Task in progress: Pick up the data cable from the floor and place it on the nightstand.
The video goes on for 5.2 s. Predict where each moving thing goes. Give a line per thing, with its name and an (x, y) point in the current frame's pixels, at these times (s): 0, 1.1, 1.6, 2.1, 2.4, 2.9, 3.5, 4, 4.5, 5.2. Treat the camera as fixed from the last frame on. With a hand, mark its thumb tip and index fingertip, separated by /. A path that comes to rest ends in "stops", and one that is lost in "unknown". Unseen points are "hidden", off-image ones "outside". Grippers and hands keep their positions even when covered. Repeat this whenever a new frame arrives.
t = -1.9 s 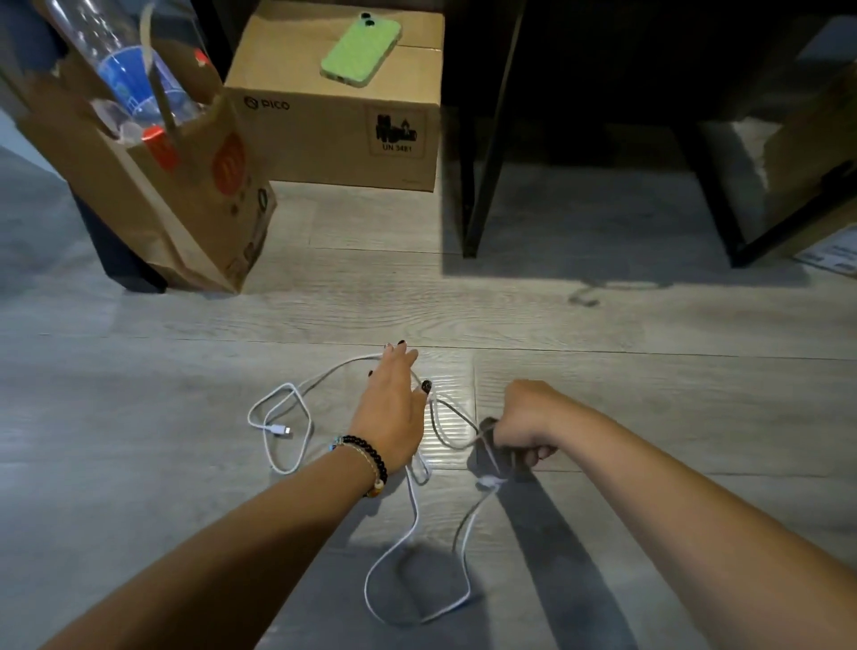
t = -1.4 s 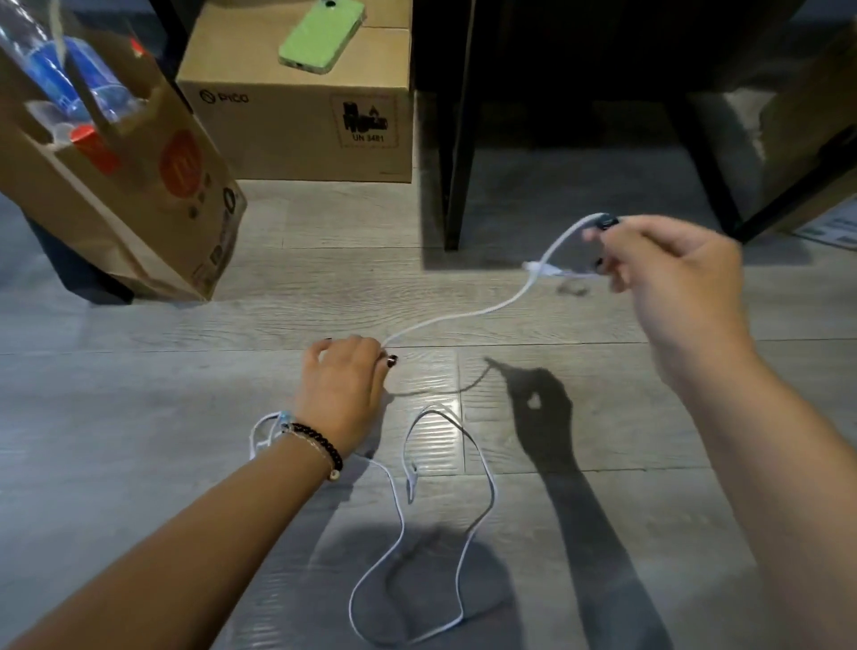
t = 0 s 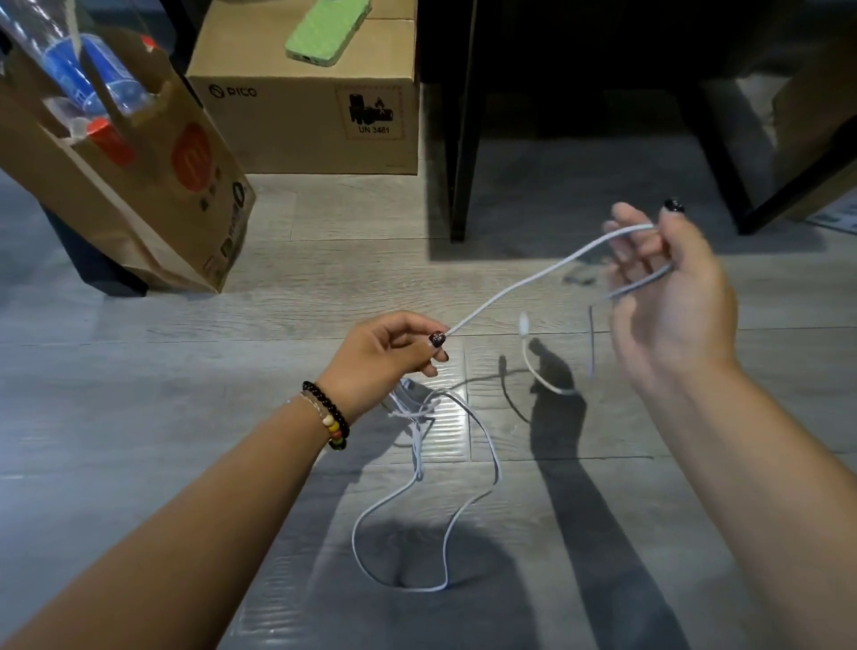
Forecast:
white data cable: (536, 277) (625, 262) (540, 451) (508, 357) (520, 364) (560, 391) (520, 399) (573, 278) hidden hidden
white data cable: (395, 583) (395, 583) (395, 583) (395, 583) (395, 583) (436, 435) (438, 374) hidden hidden hidden
left hand: (433, 347)/(445, 334) (445, 380)/(424, 404) (412, 310)/(411, 323) (434, 265)/(434, 274) (432, 294)/(435, 284) (446, 454)/(417, 383) (466, 381)/(461, 382) (444, 186)/(411, 189) unknown
right hand: (653, 211)/(632, 230) (643, 239)/(631, 263) (503, 321)/(552, 335) (457, 372)/(508, 357) (477, 358)/(470, 338) (536, 347)/(552, 355) (476, 381)/(496, 338) (502, 271)/(515, 271) unknown

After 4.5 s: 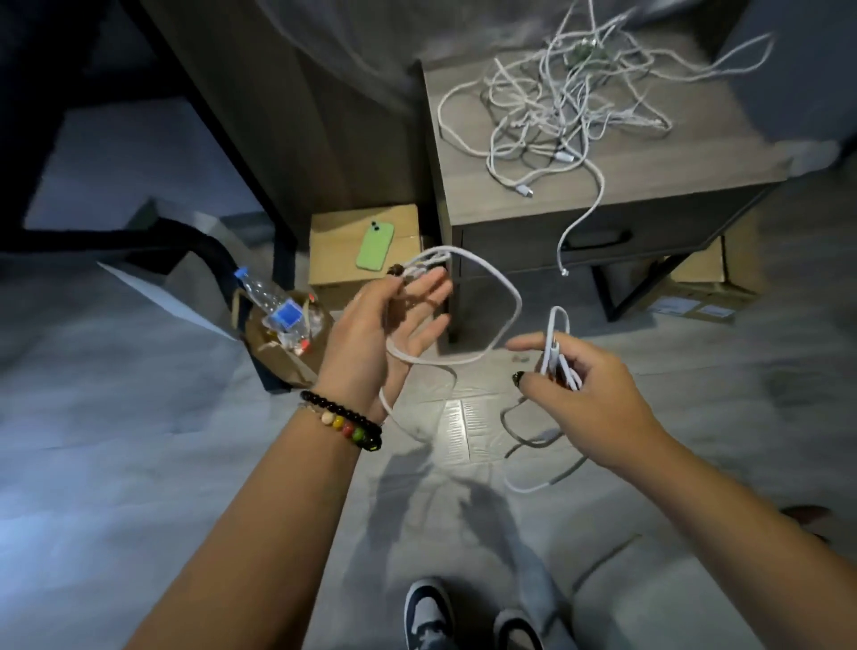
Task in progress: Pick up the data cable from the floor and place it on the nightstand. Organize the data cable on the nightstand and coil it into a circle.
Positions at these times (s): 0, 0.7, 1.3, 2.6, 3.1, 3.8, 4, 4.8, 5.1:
white data cable: (556, 369) hidden hidden outside outside hidden hidden hidden hidden
white data cable: (435, 288) hidden hidden outside outside hidden hidden hidden hidden
left hand: (401, 277)/(428, 271) outside/(231, 67) outside outside outside outside outside (632, 144)/(602, 95) (617, 178)/(580, 159)

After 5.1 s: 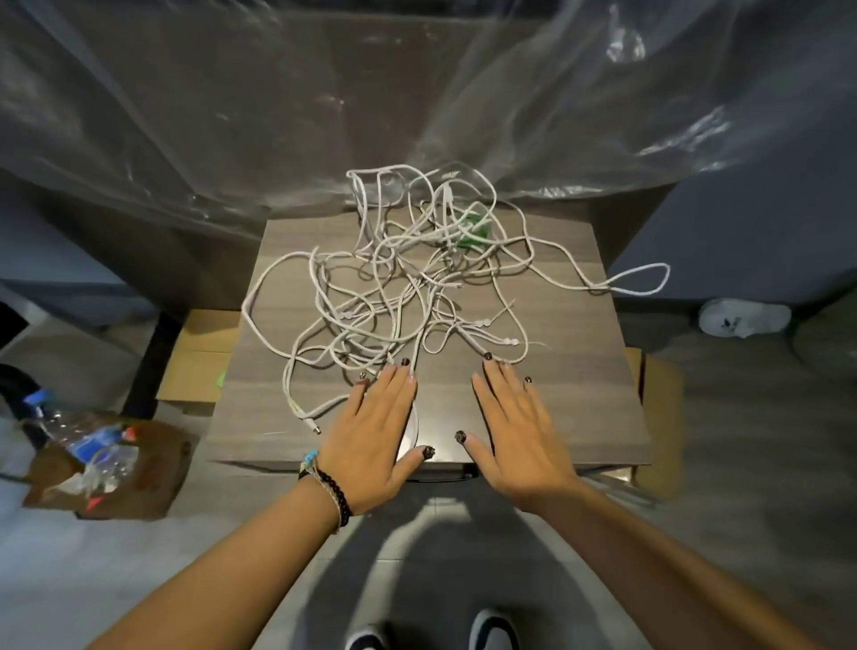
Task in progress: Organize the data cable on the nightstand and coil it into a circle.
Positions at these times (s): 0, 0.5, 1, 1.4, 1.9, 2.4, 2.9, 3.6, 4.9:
white charging cable: (415, 422) (415, 422) (415, 422) (415, 422) (415, 422) (415, 422) (415, 422) (394, 484) (324, 476)
left hand: (428, 437)/(407, 382) (440, 428)/(410, 362) (446, 447)/(405, 366) (436, 448)/(387, 384) (399, 599)/(350, 528) outside/(345, 619) (403, 538)/(353, 482) (396, 523)/(401, 527) (249, 540)/(256, 558)
right hand: (465, 429)/(476, 368) (460, 422)/(477, 369) (466, 454)/(467, 367) (458, 422)/(474, 367) (452, 616)/(476, 526) outside/(442, 627) (426, 575)/(435, 512) (430, 518)/(394, 484) (366, 455)/(351, 454)

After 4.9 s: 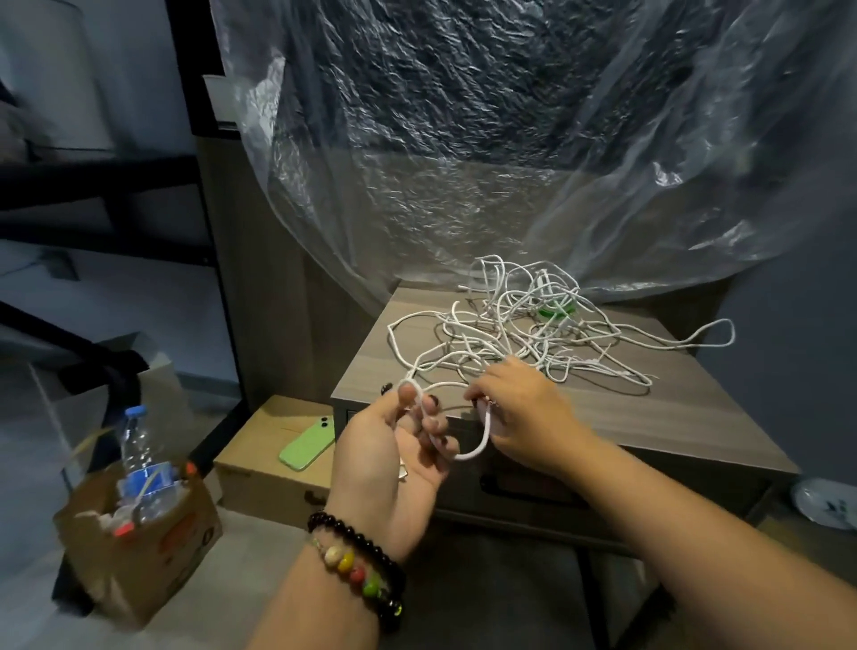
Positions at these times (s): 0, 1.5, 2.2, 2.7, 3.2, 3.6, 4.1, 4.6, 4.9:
white charging cable: (449, 415) (472, 412) (545, 445) (488, 409) (469, 405) (475, 414) (497, 448) (541, 467) (545, 487)
tangled bunch of white cables: (516, 322) (516, 309) (515, 309) (507, 282) (481, 302) (494, 312) stops
left hand: (408, 387)/(422, 385) (480, 385)/(462, 373) (529, 397)/(509, 349) (478, 357)/(494, 374) (449, 350)/(467, 365) (454, 340)/(471, 347) (440, 375)/(453, 374) (522, 490)/(571, 536) (495, 494)/(552, 542)
right hand: (488, 408)/(474, 405) (533, 353)/(531, 291) (507, 338)/(500, 341) (529, 185)/(515, 195) (514, 264)/(513, 272) (536, 301)/(525, 282) (539, 455)/(495, 486) (596, 501)/(579, 498) (596, 538)/(595, 571)

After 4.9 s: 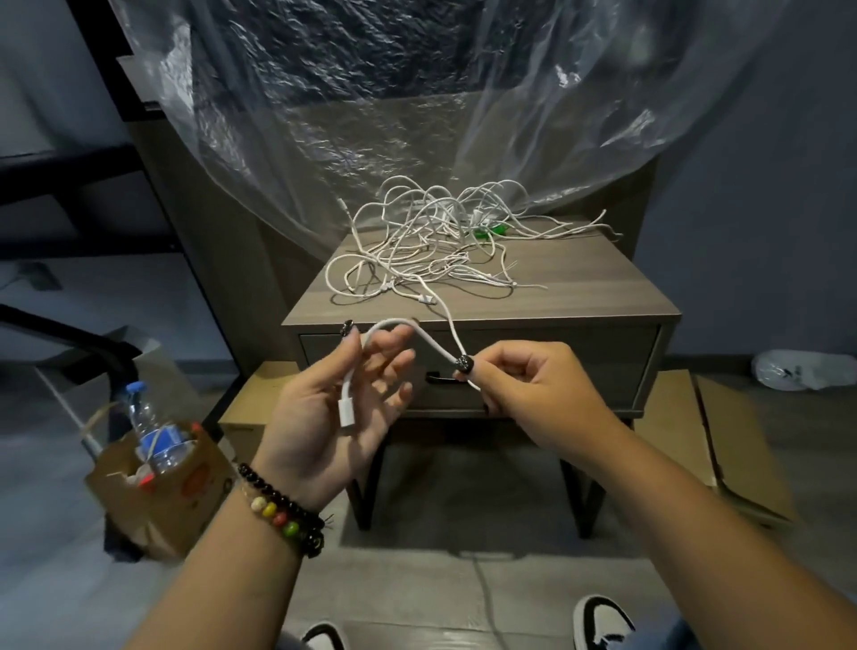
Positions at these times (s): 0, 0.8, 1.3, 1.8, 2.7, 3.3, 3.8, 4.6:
white charging cable: (435, 342) (443, 315) (423, 340) (387, 343) (392, 401) (423, 371) (425, 386) (383, 384)
left hand: (364, 331)/(393, 345) (436, 297)/(442, 294) (422, 346)/(399, 323) (346, 305)/(367, 299) (384, 366)/(403, 379) (432, 356)/(431, 380) (444, 390)/(460, 406) (406, 372)/(419, 400)
right hand: (467, 365)/(462, 384) (476, 316)/(448, 343) (450, 367)/(430, 366) (422, 370)/(403, 387) (405, 383)/(409, 381) (434, 353)/(436, 357) (436, 359)/(435, 368) (414, 348)/(406, 354)

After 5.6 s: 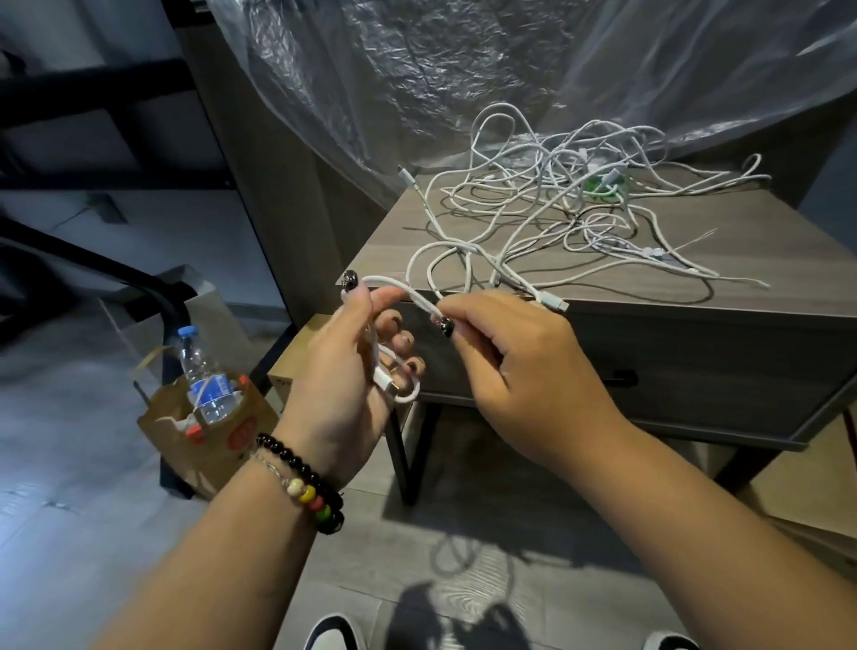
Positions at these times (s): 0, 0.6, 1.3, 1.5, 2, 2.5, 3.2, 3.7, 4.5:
white charging cable: (391, 328) (386, 339) (449, 345) (472, 349) (448, 272) (418, 250) (398, 231) (407, 230) (407, 215)
tangled bunch of white cables: (549, 194) (549, 194) (549, 194) (552, 191) (533, 167) (543, 144) (496, 168) (515, 161) (545, 143)
left hand: (361, 281)/(419, 286) (347, 269)/(408, 290) (437, 307)/(449, 341) (482, 344)/(483, 371) (467, 259)/(488, 269) (413, 216)/(437, 234) (396, 198)/(422, 220) (399, 182)/(428, 209) (385, 175)/(420, 203)
right hand: (458, 329)/(433, 316) (440, 376)/(424, 373) (525, 308)/(524, 267) (523, 305)/(512, 275) (517, 217)/(511, 211) (556, 54)/(553, 63) (537, 135)/(502, 143) (487, 144)/(492, 148) (520, 29)/(552, 29)

